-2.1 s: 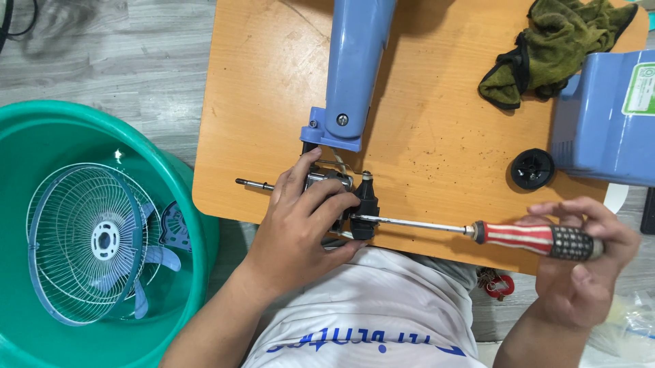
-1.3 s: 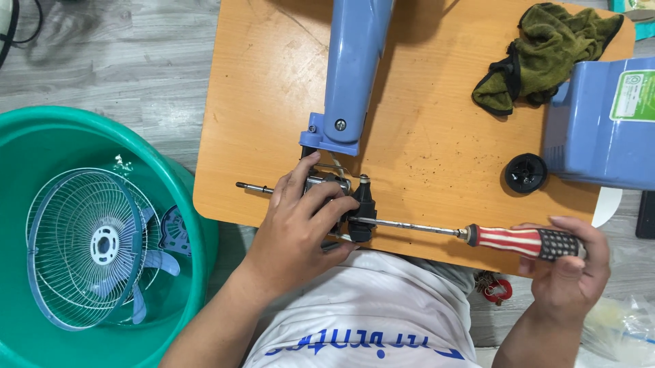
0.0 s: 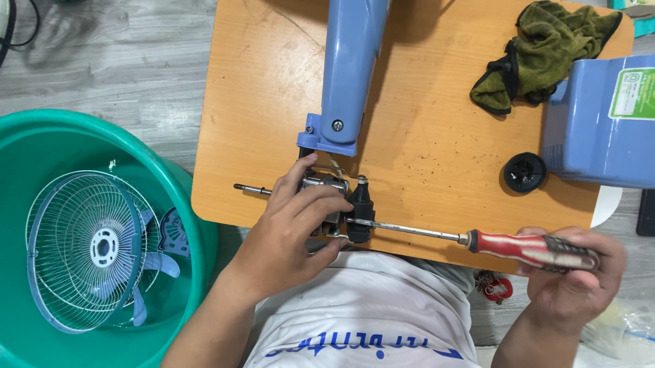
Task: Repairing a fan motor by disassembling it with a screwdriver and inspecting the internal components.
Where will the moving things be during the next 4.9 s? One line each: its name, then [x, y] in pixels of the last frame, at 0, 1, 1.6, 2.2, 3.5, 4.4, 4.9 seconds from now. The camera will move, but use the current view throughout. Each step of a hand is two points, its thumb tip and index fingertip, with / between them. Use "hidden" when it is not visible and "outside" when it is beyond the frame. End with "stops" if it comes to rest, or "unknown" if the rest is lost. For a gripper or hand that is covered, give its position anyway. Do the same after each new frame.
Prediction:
blue fan body with exposed motor: [341, 112] [336, 112] [329, 111] [333, 109] [324, 92] outside [270, 155]
screwdriver with stars-and-stripes handle: [472, 240] [464, 237] [467, 249] [527, 280] [457, 69] outside hidden
left hand: [339, 242]/[347, 209] [336, 229]/[344, 214] [341, 227]/[347, 208] [315, 226]/[338, 182] [288, 253]/[301, 169] outside/[67, 256] unknown
right hand: [589, 281]/[578, 240] [559, 264]/[567, 233] [579, 272]/[562, 243] outside/[631, 264] [335, 83]/[322, 78] [277, 13]/outside unknown

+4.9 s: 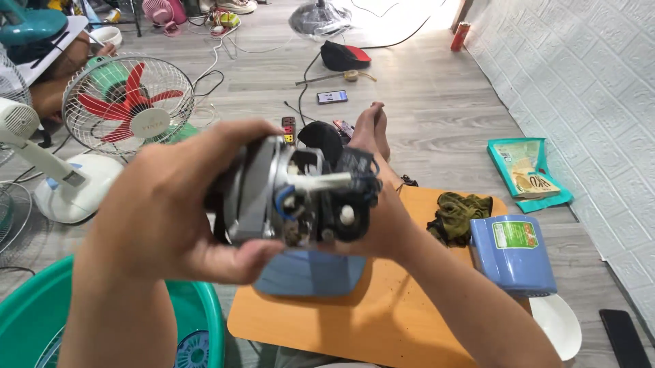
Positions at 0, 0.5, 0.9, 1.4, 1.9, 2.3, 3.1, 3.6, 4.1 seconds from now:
blue fan body with exposed motor: [302, 220] [308, 231] [310, 230] [307, 234] [312, 229] [309, 232] [307, 233] [292, 216] [277, 221]
screwdriver with stars-and-stripes handle: hidden hidden hidden [492, 298] [464, 304] [451, 300] [461, 315] [466, 319] [530, 355]
left hand: [275, 246]/[266, 129] [284, 222]/[282, 132] [301, 197]/[282, 111] [338, 264]/[276, 247] [339, 255]/[316, 222] [331, 264]/[325, 229] [335, 263]/[282, 211] [318, 228]/[289, 185] [306, 239]/[297, 197]
right hand: [303, 238]/[324, 143] [316, 251]/[315, 200] [319, 257]/[323, 215] [609, 262]/[588, 278] [469, 281]/[483, 288] [445, 272]/[459, 279] [460, 309]/[495, 280] [469, 314]/[501, 287] outside/[584, 349]

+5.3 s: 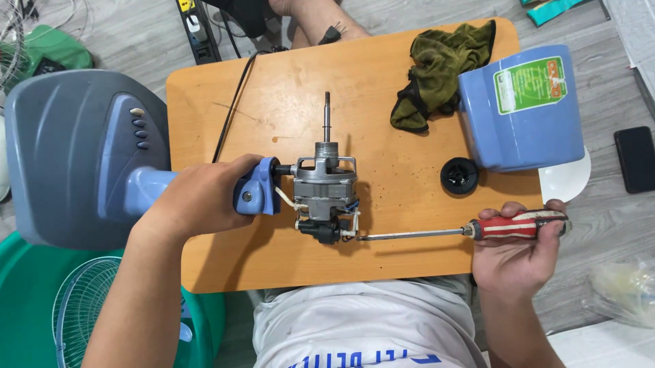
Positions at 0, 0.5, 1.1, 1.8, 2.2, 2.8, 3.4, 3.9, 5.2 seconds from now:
blue fan body with exposed motor: [194, 192] [206, 186] [210, 185] [231, 183] [232, 182] [233, 182] stops
screwdriver with stars-and-stripes handle: [472, 230] [471, 229] [466, 213] [457, 210] [457, 209] [459, 211] [461, 209] [463, 210] [461, 222]
left hand: [242, 218]/[260, 164] [251, 215]/[269, 156] [305, 224]/[296, 143] [349, 231]/[324, 153] [351, 229]/[325, 153] [351, 227]/[324, 152] [351, 228]/[325, 152] [354, 225]/[325, 150] [352, 233]/[325, 152]
right hand: [556, 225]/[554, 203] [556, 224]/[545, 203] [545, 210]/[538, 192] [541, 208]/[536, 186] [540, 206]/[534, 186] [543, 207]/[537, 188] [539, 221]/[550, 188] [538, 232]/[561, 199] [553, 238]/[548, 213]

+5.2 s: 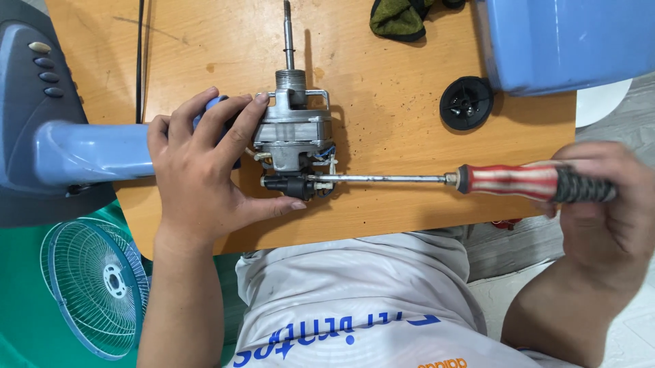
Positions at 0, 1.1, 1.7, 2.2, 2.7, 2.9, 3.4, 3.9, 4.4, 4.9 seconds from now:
blue fan body with exposed motor: [138, 151] [129, 161] [134, 159] [135, 155] [136, 154] [136, 154] [139, 154] stops
screwdriver with stars-and-stripes handle: [460, 179] [472, 206] [480, 223] [504, 180] [454, 176] [458, 178] [456, 176] stops
right hand: [582, 202]/[579, 167] [449, 246]/[471, 176] [495, 288]/[515, 266] [572, 227]/[607, 189] [563, 169]/[565, 159] [566, 169]/[568, 159] [563, 165]/[568, 155] [565, 165]/[571, 151] stops

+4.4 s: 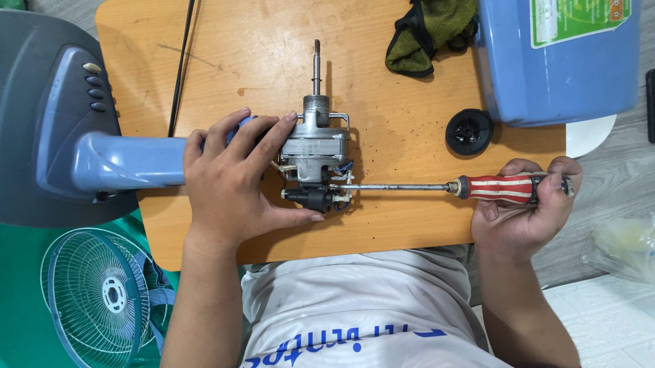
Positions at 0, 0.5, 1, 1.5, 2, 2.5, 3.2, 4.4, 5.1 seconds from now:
screwdriver with stars-and-stripes handle: [457, 187] [457, 189] [464, 188] [465, 199] [464, 211] [472, 204] [461, 205] [476, 197] [504, 196]
left hand: [334, 214]/[295, 115] [335, 215]/[295, 116] [333, 217]/[296, 117] [331, 215]/[295, 118] [322, 195]/[295, 122] [319, 191]/[292, 115] [321, 193]/[294, 115] [324, 194]/[297, 118] [319, 187]/[292, 116]
right hand: [554, 182]/[560, 171] [554, 182]/[559, 168] [582, 205]/[570, 167] [626, 227]/[605, 146] [609, 210]/[580, 198] [535, 242]/[604, 231] [559, 204]/[568, 183] [584, 218]/[614, 171] [596, 199]/[625, 172]

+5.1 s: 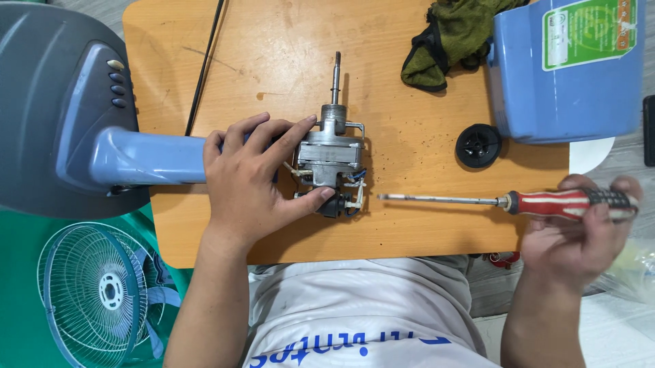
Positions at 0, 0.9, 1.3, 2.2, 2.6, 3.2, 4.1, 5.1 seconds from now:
screwdriver with stars-and-stripes handle: [509, 202] [428, 174] [361, 173] stops
small screw: hidden hidden hidden hidden [336, 196] [340, 195] [437, 185] [452, 178]
right hand: [598, 207]/[627, 181] [410, 224]/[422, 213] [339, 210]/[346, 191] [346, 207]/[345, 186] [342, 210]/[340, 197] [344, 210]/[344, 195] [437, 193]/[447, 182] [452, 182]/[464, 174]

